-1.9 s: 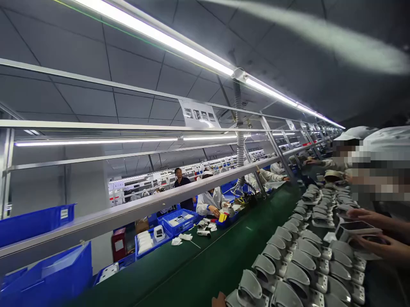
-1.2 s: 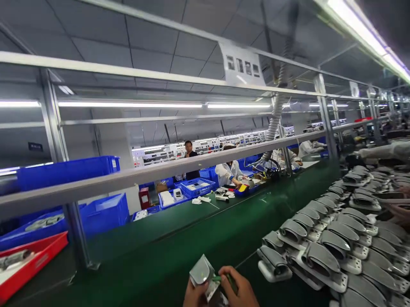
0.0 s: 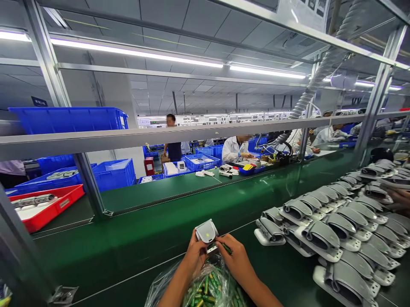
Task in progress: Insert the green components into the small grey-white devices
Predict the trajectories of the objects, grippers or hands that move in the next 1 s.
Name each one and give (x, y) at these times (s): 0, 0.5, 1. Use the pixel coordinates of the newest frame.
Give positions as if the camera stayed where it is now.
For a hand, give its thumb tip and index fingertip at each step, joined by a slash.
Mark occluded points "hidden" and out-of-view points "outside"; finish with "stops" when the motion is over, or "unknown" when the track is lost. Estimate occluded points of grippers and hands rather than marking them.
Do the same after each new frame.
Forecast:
green battery: (227, 247) (224, 241) (221, 234)
left hand: (209, 245)/(202, 228) (210, 247)/(201, 228) (208, 237)/(197, 223)
right hand: (216, 241)/(212, 241) (213, 250)/(210, 251) (220, 235)/(217, 231)

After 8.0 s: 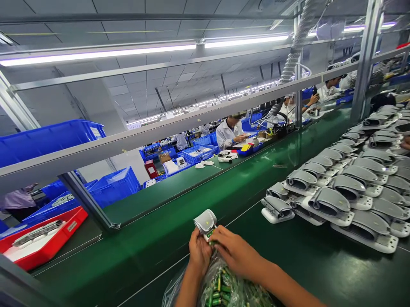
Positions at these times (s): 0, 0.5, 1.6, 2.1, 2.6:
green battery: (210, 233) (219, 228) hidden hidden hidden
left hand: (201, 227)/(207, 221) (212, 233)/(209, 224) (216, 234)/(208, 222) (212, 232)/(207, 223) (213, 230)/(211, 224)
right hand: (218, 248)/(208, 247) (219, 230)/(218, 226) (221, 227)/(220, 230) (233, 231)/(229, 234) (221, 231)/(217, 230)

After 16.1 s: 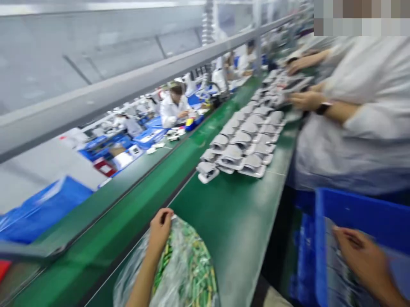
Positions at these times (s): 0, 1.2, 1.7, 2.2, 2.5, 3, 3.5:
grey-white device with cuff: (207, 171) (207, 171) (202, 172) (168, 195) (146, 210) (167, 205) (165, 203)
green battery: hidden hidden hidden (174, 194) (164, 197) (172, 193) (160, 200)

